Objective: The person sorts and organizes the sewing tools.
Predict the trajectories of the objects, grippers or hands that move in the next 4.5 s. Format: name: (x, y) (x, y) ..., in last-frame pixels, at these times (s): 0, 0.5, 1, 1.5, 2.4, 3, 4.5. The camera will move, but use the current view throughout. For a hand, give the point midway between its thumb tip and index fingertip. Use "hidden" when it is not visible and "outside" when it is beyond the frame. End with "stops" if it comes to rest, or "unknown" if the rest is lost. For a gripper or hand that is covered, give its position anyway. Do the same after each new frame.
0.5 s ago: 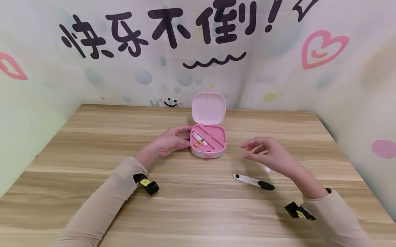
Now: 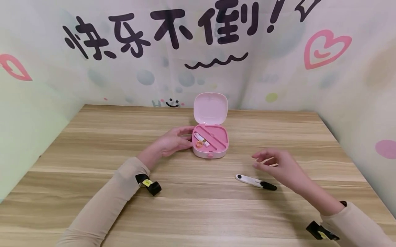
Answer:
white and black thread snips: (256, 182) (256, 182) (255, 182) (255, 182) (251, 171) (245, 153) (230, 138)
right hand: (251, 162) (253, 173) (248, 182) (247, 182) (245, 168) (242, 150) (227, 136)

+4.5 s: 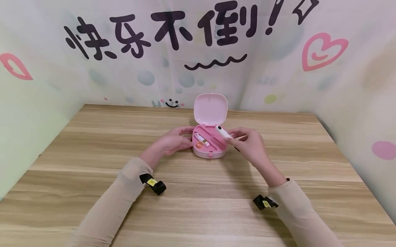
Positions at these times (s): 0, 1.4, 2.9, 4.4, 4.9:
white and black thread snips: (228, 137) (222, 128) (213, 132) (208, 135) (210, 137)
right hand: (226, 136) (219, 128) (210, 132) stops

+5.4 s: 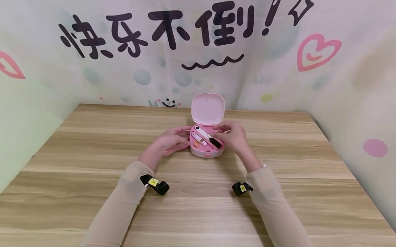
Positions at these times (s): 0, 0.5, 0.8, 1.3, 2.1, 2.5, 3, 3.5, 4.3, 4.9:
right hand: (212, 132) (218, 133) (222, 133) (229, 136) (244, 139) (251, 145) (261, 155) (264, 160) (262, 166) (260, 165)

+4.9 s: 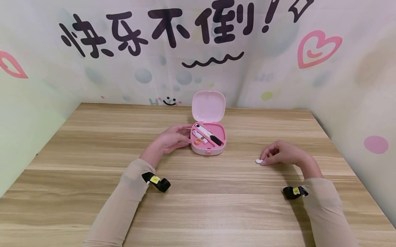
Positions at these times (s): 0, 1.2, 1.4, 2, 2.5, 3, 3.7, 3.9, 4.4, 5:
small white needle threader: (259, 161) (256, 146) (254, 144) (243, 133) (237, 130) (231, 130) (223, 128) (219, 127) (215, 127) (213, 128)
right hand: (261, 163) (257, 149) (256, 146) (243, 136) (238, 132) (232, 132) (224, 131) (221, 130) (216, 129) (215, 130)

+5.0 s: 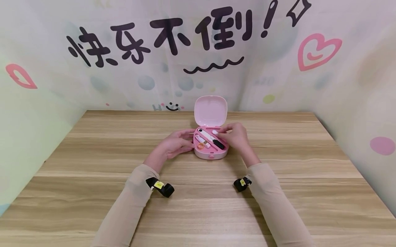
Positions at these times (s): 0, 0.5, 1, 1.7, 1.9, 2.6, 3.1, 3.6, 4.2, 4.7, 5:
right hand: (217, 134) (218, 134) (225, 127) (226, 110) (227, 107) (226, 104) (223, 105) stops

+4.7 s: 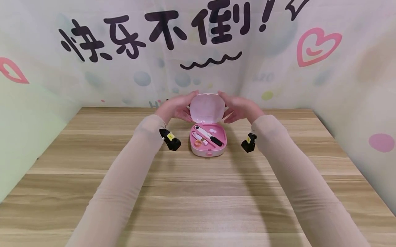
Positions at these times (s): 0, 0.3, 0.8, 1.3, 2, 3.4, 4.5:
left hand: (196, 99) (197, 100) (198, 102) (199, 106) (200, 121) (198, 134) (197, 133)
right hand: (219, 99) (219, 100) (219, 104) (219, 108) (220, 119) (216, 135) (217, 135)

